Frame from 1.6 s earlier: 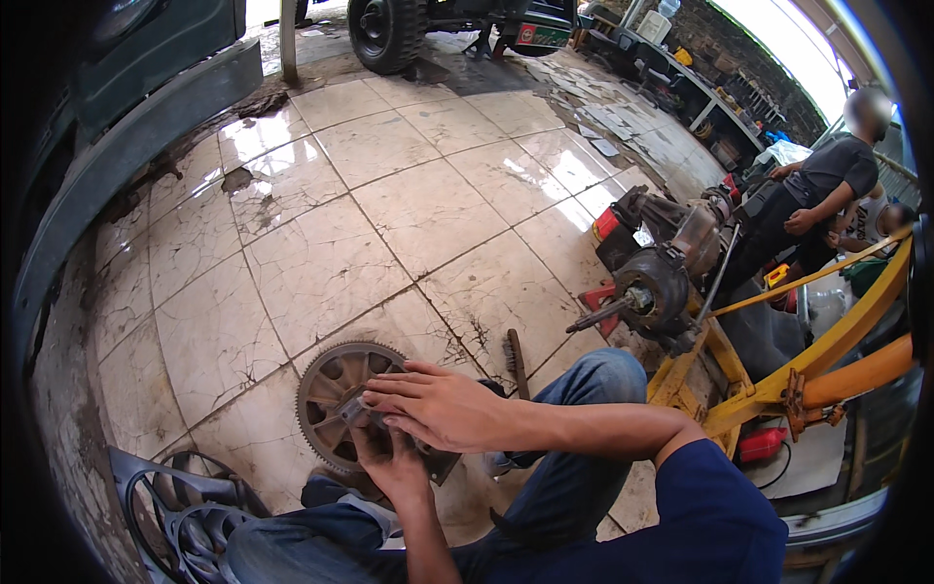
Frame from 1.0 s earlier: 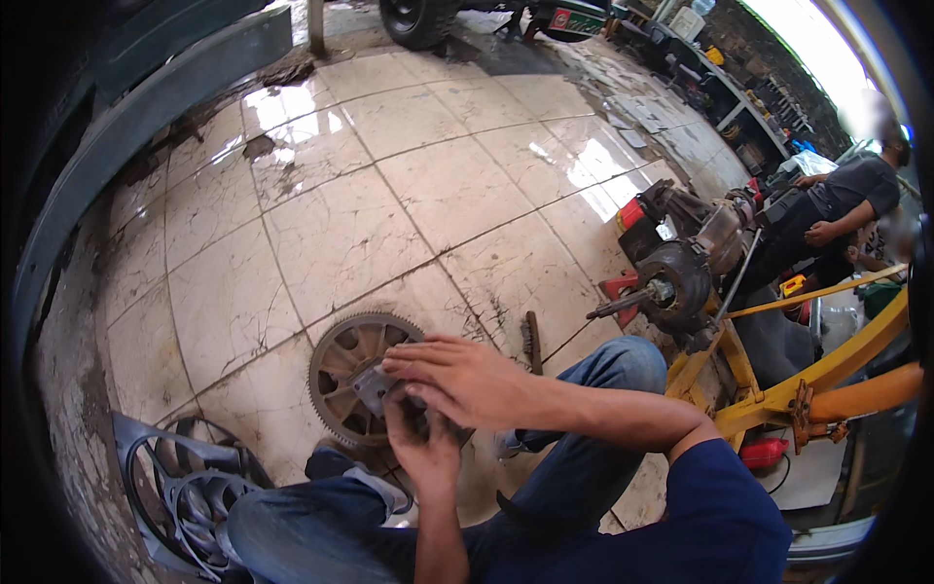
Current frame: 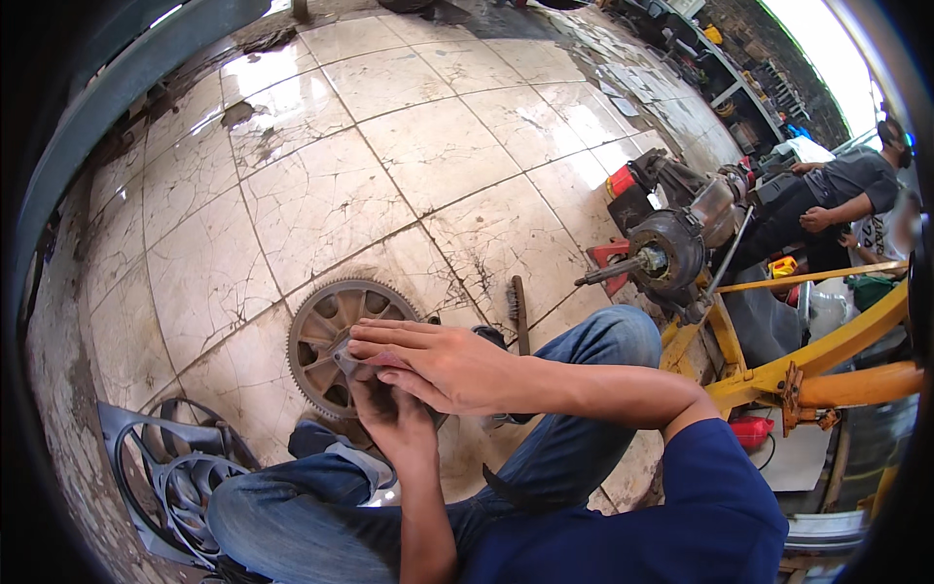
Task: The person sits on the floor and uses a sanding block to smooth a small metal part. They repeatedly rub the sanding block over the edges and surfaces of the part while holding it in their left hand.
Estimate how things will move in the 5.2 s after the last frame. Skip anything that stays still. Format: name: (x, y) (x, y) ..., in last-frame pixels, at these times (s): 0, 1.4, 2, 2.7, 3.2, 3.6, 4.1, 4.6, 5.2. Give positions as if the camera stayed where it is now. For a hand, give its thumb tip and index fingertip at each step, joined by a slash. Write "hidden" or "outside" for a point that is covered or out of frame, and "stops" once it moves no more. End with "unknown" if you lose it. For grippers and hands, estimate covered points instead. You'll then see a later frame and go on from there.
red sandpaper sheet with grey backing: (379, 359) (364, 347) (377, 342) (362, 355) (376, 344) (375, 357) stops
small dark cylindrical bushing: (381, 391) (388, 391) (395, 386) (380, 392) (396, 383) (369, 381) (388, 391) (404, 388) (396, 385)
left hand: (402, 368)/(382, 355) (407, 367)/(384, 344) (412, 368)/(396, 355) (394, 370)/(367, 347) (423, 367)/(396, 345) (388, 361)/(376, 355) (407, 369)/(386, 350) (427, 369)/(395, 341) (424, 367)/(387, 338)

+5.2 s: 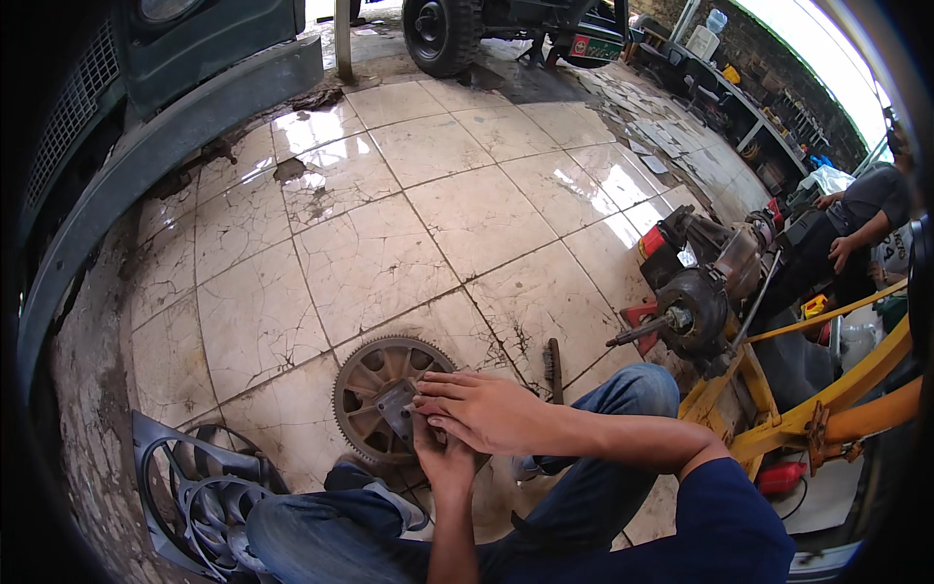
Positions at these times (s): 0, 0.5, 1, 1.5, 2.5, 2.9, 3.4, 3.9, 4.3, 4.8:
red sandpaper sheet with grey backing: (426, 401) (446, 393) (469, 248) (468, 271) (447, 299) (421, 311) (414, 323) (424, 316) (420, 314) (431, 310)
small dark cylindrical bushing: (438, 431) (425, 419) (402, 339) (385, 321) (392, 319) (387, 333) (396, 349) (400, 340) (399, 343) (414, 343)
left hand: (464, 415)/(431, 390) (451, 417)/(429, 396) (413, 368)/(401, 309) (405, 343)/(383, 306) (403, 334)/(381, 316) (402, 340)/(390, 333) (429, 351)/(422, 324) (420, 349)/(411, 330) (427, 345)/(424, 327) (434, 347)/(431, 327)
right hand: (437, 422)/(419, 401) (444, 410)/(411, 395) (477, 240)/(445, 257) (474, 266)/(460, 284) (445, 312)/(416, 291) (420, 332)/(396, 301) (418, 339)/(389, 308) (426, 339)/(394, 302) (425, 335)/(394, 304) (431, 334)/(402, 309)

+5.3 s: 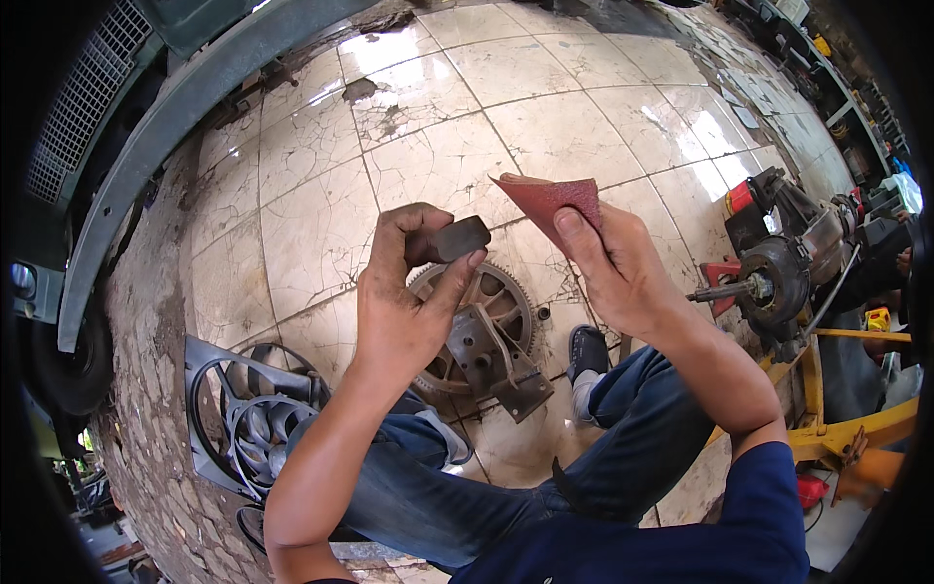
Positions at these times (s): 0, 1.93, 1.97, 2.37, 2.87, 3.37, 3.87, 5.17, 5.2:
red sandpaper sheet with grey backing: (555, 206) (520, 247) (522, 248) (522, 254) (517, 253) (522, 231) (540, 236) (475, 216) (472, 227)
small dark cylindrical bushing: (461, 238) (518, 281) (505, 268) (474, 238) (470, 227) (482, 226) (440, 222) (430, 275) (428, 280)
left hand: (473, 258)/(437, 221) (496, 294)/(504, 259) (488, 287)/(493, 250) (484, 279)/(488, 234) (487, 271)/(482, 226) (495, 259)/(488, 216) (438, 229)/(421, 199) (429, 223)/(443, 241) (431, 226)/(444, 244)
right hand: (556, 221)/(525, 204) (539, 222)/(488, 250) (539, 220)/(488, 249) (538, 206)/(485, 243) (538, 201)/(484, 238) (550, 182)/(492, 221) (570, 174)/(509, 202) (546, 253)/(542, 141) (558, 280)/(553, 121)

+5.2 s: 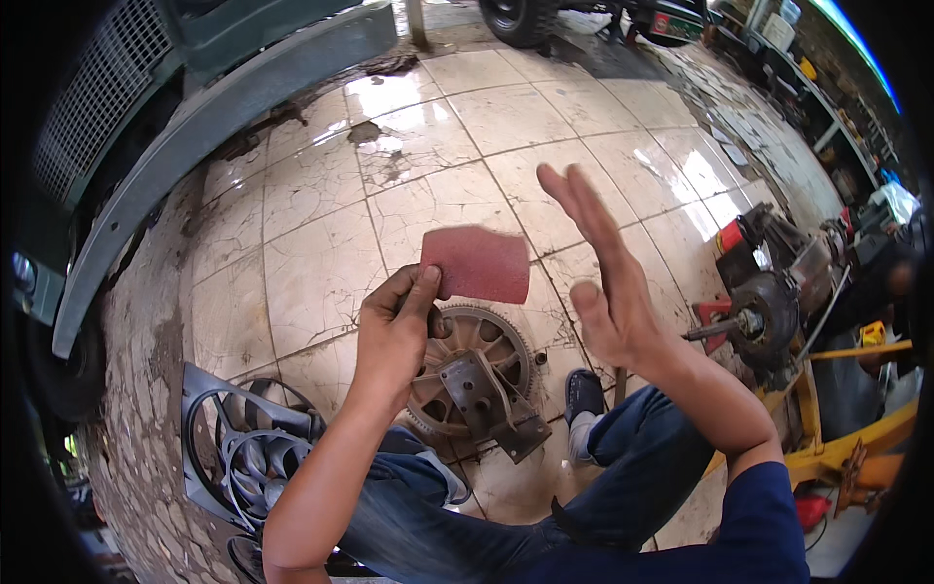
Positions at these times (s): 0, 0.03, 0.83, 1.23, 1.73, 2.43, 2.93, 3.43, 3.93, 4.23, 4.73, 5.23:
red sandpaper sheet with grey backing: (476, 264) (473, 275) (518, 296) (531, 251) (522, 269) (503, 269) (520, 269) (488, 256) (486, 261) (494, 250) (483, 276) (477, 289)
small dark cylindrical bushing: (433, 320) (431, 324) (443, 320) (445, 309) (473, 283) (487, 291) (496, 284) (489, 296) (470, 303) (460, 292) (439, 312) (446, 312)
left hand: (433, 270)/(445, 288) (435, 273)/(447, 291) (480, 288)/(485, 301) (434, 274)/(466, 266) (487, 307)/(462, 262) (505, 316)/(469, 275) (511, 314)/(474, 267) (502, 318)/(475, 280) (494, 319)/(464, 284) (478, 319)/(455, 279) (477, 333)/(462, 287) (484, 332)/(466, 290)
right hand: (543, 300)/(539, 196) (555, 323)/(550, 181) (534, 290)/(511, 254) (540, 253)/(527, 249) (531, 262)/(513, 252) (519, 302)/(499, 269) (537, 299)/(506, 246) (533, 314)/(489, 266) (523, 326)/(478, 273) (530, 313)/(480, 264) (517, 348)/(454, 304) (511, 365)/(451, 322)

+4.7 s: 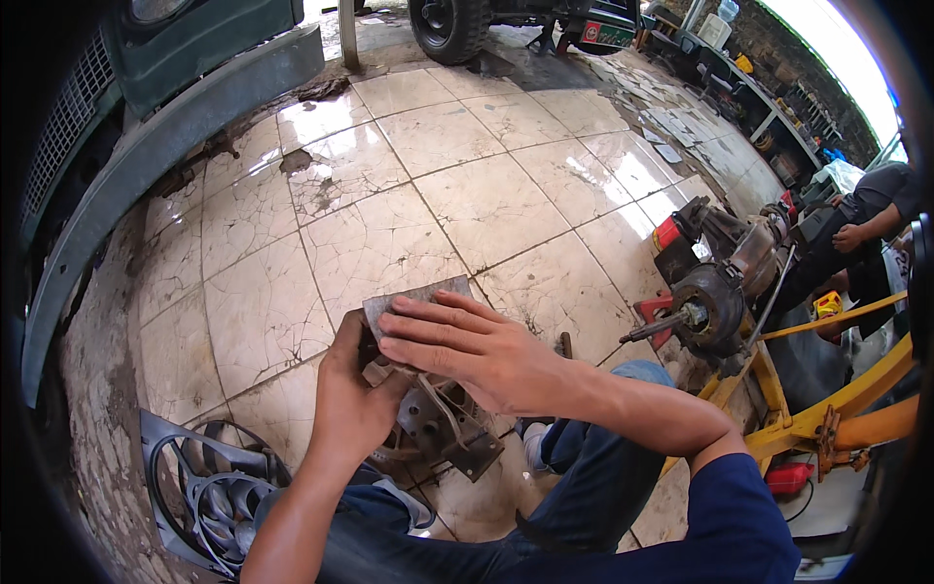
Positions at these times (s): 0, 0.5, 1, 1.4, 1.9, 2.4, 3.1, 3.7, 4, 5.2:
red sandpaper sheet with grey backing: (412, 310) (406, 323) (404, 332) (407, 308) (400, 311) (423, 306) (422, 311) (399, 301) (406, 310) (418, 296)
small dark cylindrical bushing: (374, 347) (380, 346) (386, 345) (391, 344) (380, 336) (415, 331) (411, 336) (391, 321) (389, 322) (403, 311)
left hand: (413, 365)/(393, 321) (419, 364)/(397, 324) (418, 364)/(398, 322) (418, 357)/(395, 322) (403, 343)/(364, 305) (429, 354)/(391, 318) (427, 356)/(390, 321) (413, 337)/(380, 306) (401, 338)/(370, 305) (415, 333)/(390, 290)
right hand: (453, 376)/(384, 340) (449, 394)/(382, 358) (442, 384)/(386, 346) (448, 360)/(395, 317) (447, 360)/(397, 314) (447, 343)/(411, 293) (446, 338)/(411, 296) (444, 344)/(405, 298) (441, 345)/(405, 303) (468, 331)/(417, 298)

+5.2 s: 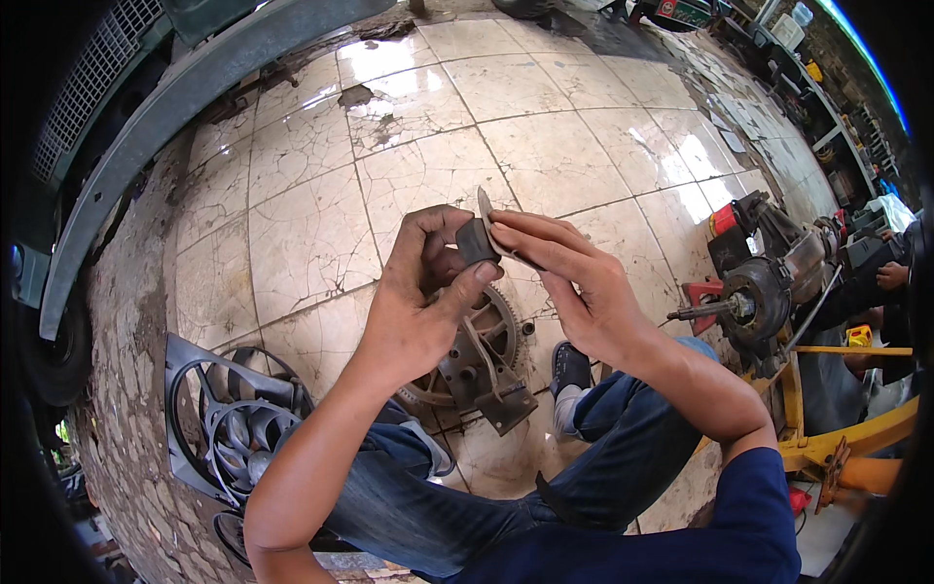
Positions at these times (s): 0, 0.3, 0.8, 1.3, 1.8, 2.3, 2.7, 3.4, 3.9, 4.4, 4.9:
red sandpaper sheet with grey backing: (495, 228) (511, 228) (517, 224) (500, 225) (487, 239) (497, 235) (499, 233) (499, 236) (498, 223) (496, 235) (489, 243)
small dark cylindrical bushing: (476, 242) (476, 241) (475, 239) (464, 257) (456, 260) (449, 263) (444, 265) (468, 269) (492, 255) (494, 272) (464, 269)
left hand: (486, 266)/(464, 219) (484, 258)/(477, 221) (455, 231)/(483, 238) (446, 228)/(494, 251) (436, 244)/(478, 261) (467, 262)/(481, 238) (476, 282)/(461, 230) (488, 276)/(473, 234) (502, 282)/(483, 243) (504, 280)/(492, 253) (492, 275)/(486, 250)
right hand: (541, 273)/(495, 229) (551, 267)/(498, 232) (549, 267)/(498, 231) (536, 274)/(488, 234) (520, 291)/(470, 250) (528, 276)/(482, 240) (532, 276)/(481, 241) (543, 275)/(492, 241) (552, 262)/(508, 225) (550, 264)/(502, 235) (544, 269)/(496, 241)

